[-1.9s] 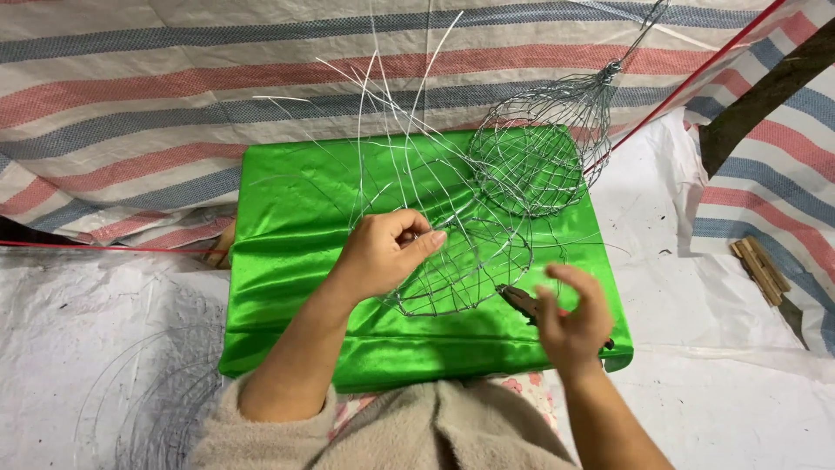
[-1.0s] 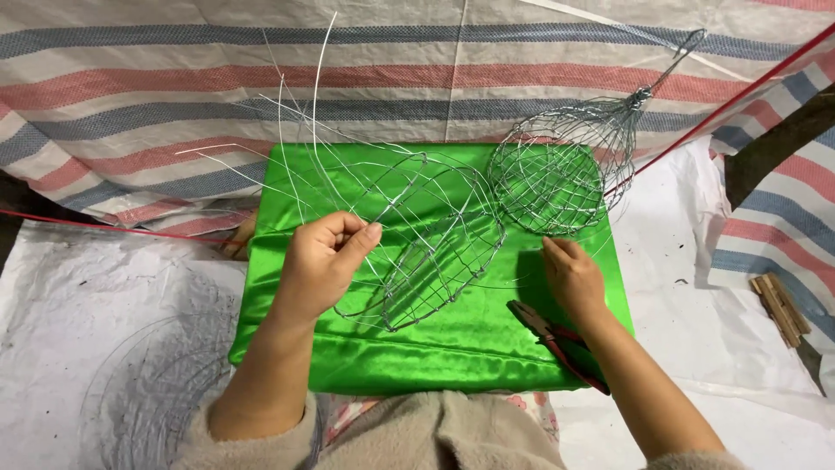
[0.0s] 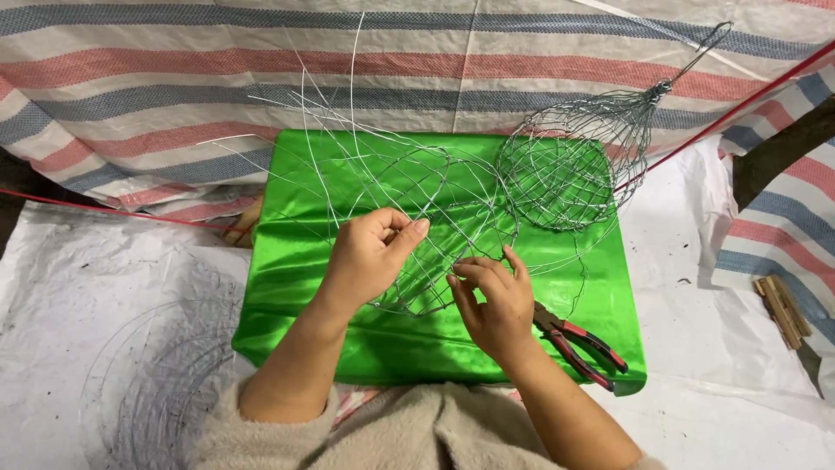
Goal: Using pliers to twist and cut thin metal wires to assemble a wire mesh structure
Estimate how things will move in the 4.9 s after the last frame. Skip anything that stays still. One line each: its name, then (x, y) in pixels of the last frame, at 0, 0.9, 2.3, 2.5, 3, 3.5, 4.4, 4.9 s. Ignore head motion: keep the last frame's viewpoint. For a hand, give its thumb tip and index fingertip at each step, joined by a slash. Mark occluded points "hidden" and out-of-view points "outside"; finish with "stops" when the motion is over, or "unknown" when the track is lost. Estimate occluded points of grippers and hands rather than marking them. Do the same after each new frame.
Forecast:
unfinished wire mesh basket with loose wire ends: (433, 232) (438, 235) (433, 242) (434, 244) (435, 245) (428, 237) (441, 246) (443, 249)
pliers with red and black handles: (558, 332) (577, 344) (477, 360) (478, 364) (484, 372) (482, 362) (475, 357) (479, 369)
left hand: (422, 226)/(417, 245) (423, 229)/(415, 242) (425, 264)/(413, 274) (426, 269)/(414, 280) (431, 274)/(419, 282) (432, 275)/(422, 289) (429, 271)/(413, 296) (426, 260)/(412, 286)
right hand: (451, 272)/(455, 268) (570, 352)/(584, 340) (480, 383)/(466, 369) (482, 385)/(469, 374) (486, 397)/(470, 381) (479, 385)/(475, 383) (475, 378)/(459, 361) (487, 399)/(461, 371)

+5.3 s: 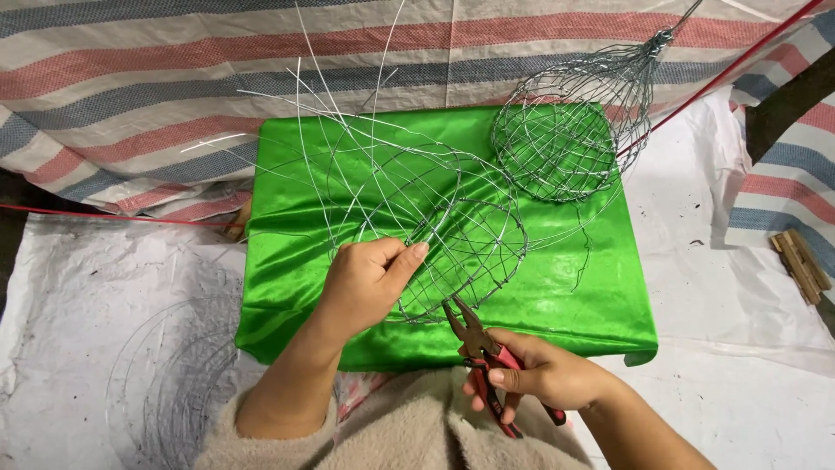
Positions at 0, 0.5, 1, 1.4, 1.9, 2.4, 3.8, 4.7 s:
pliers with red and black handles: (483, 350) (489, 358) (493, 358) (498, 358) (546, 359) (569, 322) (590, 382) (590, 382)
left hand: (420, 250)/(398, 283) (426, 256)/(397, 292) (435, 266)/(410, 299) (440, 270)/(410, 305) (442, 261)/(417, 290) (441, 253)/(413, 290) (471, 279)/(439, 303) (486, 285)/(454, 306)
right hand: (491, 376)/(468, 356) (500, 389)/(474, 362) (494, 383)/(477, 368) (489, 383)/(488, 382) (542, 376)/(527, 368) (565, 336)/(562, 301) (510, 267)/(499, 254) (495, 192)/(481, 178)

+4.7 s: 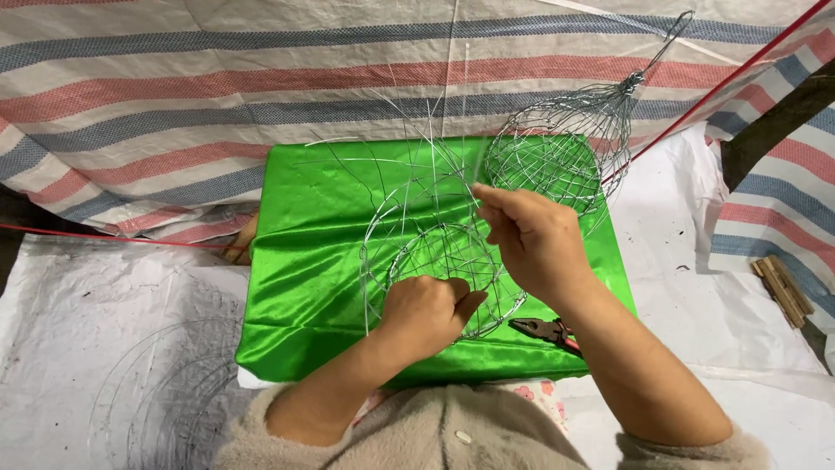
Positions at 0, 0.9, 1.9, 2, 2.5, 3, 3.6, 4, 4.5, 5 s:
unfinished wire mesh basket with loose wire ends: (440, 258) (447, 250) (449, 253) (448, 254) (445, 255) (452, 255) (451, 258) (452, 258) (448, 249) (456, 247)
left hand: (481, 295)/(451, 316) (485, 329)/(468, 288) (494, 323)/(468, 300) (494, 328)/(468, 301) (492, 311)/(467, 297) (498, 304)/(479, 292) (486, 294)/(469, 302) (483, 291)/(470, 304) (478, 277)/(449, 303) (487, 269)/(465, 291)
right hand: (487, 207)/(475, 193) (460, 208)/(481, 181) (485, 217)/(494, 220) (479, 222)/(487, 225) (493, 250)/(479, 231) (534, 283)/(526, 256) (469, 219)/(479, 218) (477, 230)/(486, 231) (479, 242)/(466, 207) (497, 287)/(496, 283)

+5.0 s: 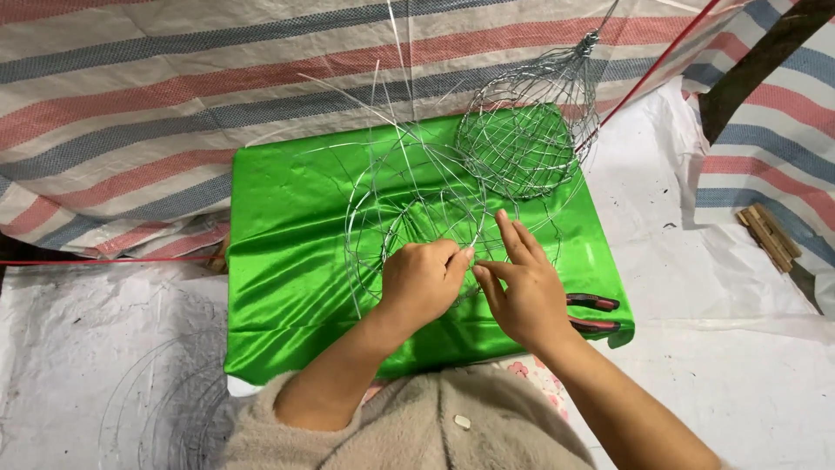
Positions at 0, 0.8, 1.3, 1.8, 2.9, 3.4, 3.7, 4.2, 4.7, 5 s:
unfinished wire mesh basket with loose wire ends: (433, 232) (437, 235) (433, 235) (427, 238) (435, 237) (430, 235) (428, 242) (431, 246) (422, 247) (420, 251)
left hand: (465, 252)/(447, 276) (457, 233)/(439, 263) (452, 240)/(442, 270) (446, 240)/(435, 275) (468, 230)/(444, 258) (456, 234)/(454, 254) (467, 258)/(459, 263) (472, 277)/(457, 286) (445, 254)/(427, 286) (438, 259)/(430, 290)
right hand: (479, 268)/(478, 264) (488, 335)/(496, 343) (482, 290)/(476, 287) (461, 297)/(459, 290) (494, 339)/(475, 355) (468, 289)/(455, 299) (470, 231)/(462, 231) (432, 188)/(422, 194) (437, 304)/(455, 271) (438, 307)/(435, 300)

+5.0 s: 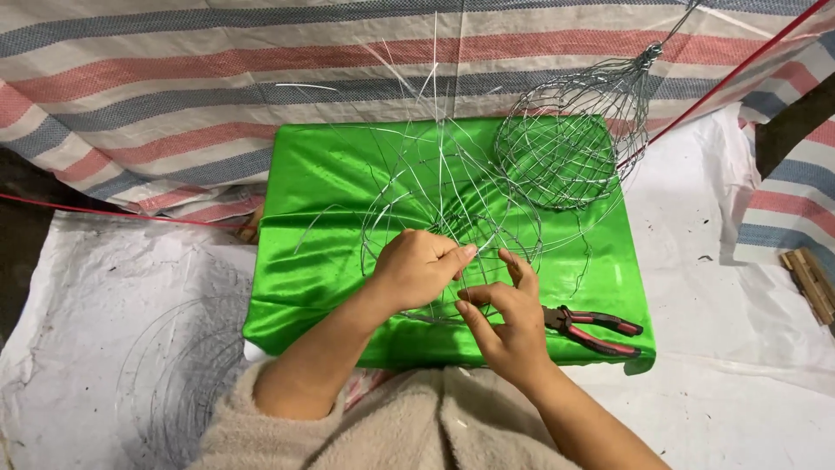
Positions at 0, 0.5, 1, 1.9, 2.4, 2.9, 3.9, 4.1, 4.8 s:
pliers with red and black handles: (566, 321) (566, 321) (566, 321) (506, 364) (485, 339) (483, 340) (517, 334) (516, 329) (509, 334)
left hand: (466, 252)/(453, 282) (468, 245)/(446, 278) (463, 237)/(443, 280) (473, 255)/(474, 259) (472, 259)/(467, 266) (472, 263)/(465, 274) (482, 269)/(473, 274) stops
right hand: (460, 300)/(458, 292) (453, 293)/(459, 285) (525, 281)/(537, 266) (495, 395)/(482, 390) (483, 365)/(461, 356) (482, 367)/(463, 363) (512, 366)/(507, 339) (510, 357)/(507, 329) (502, 360)/(505, 330)

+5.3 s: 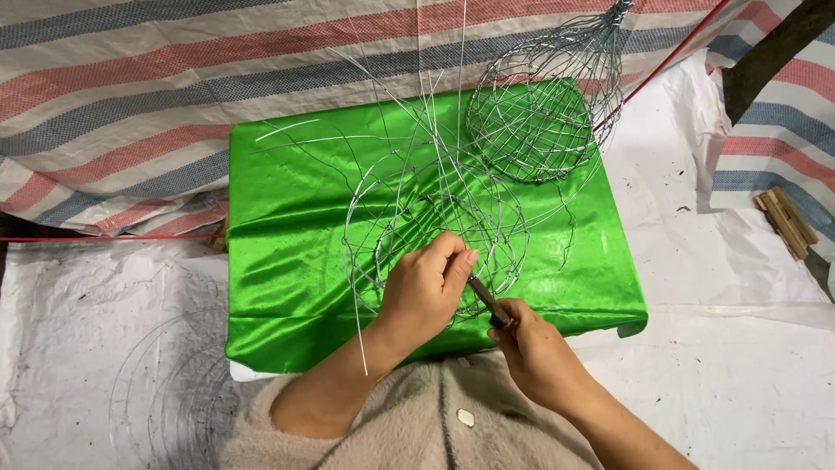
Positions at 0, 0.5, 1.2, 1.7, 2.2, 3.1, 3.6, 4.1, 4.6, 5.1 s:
unfinished wire mesh basket with loose wire ends: (437, 240) (436, 238) (426, 214) (421, 220) (424, 219) (426, 218) (422, 208) (425, 207) stops
pliers with red and black handles: (500, 315) (499, 307) (500, 316) (482, 298) (484, 300) (491, 304) (524, 292) (556, 311) stops
left hand: (471, 255)/(461, 261) (469, 248)/(460, 256) (433, 219)/(417, 192) (436, 224)/(426, 198) (426, 205)/(430, 203) (438, 220)/(443, 218) (429, 217)/(422, 187) (425, 218)/(421, 186) (419, 231)/(430, 215) (421, 248)/(419, 231)
right hand: (496, 335)/(496, 313) (489, 329)/(496, 307) (486, 338)/(488, 313) (480, 321)/(475, 292) (474, 321)/(475, 301) (475, 324)/(485, 314) (527, 308)/(529, 288) (486, 308)/(504, 262) (462, 265)/(476, 221) (456, 270)/(472, 230)

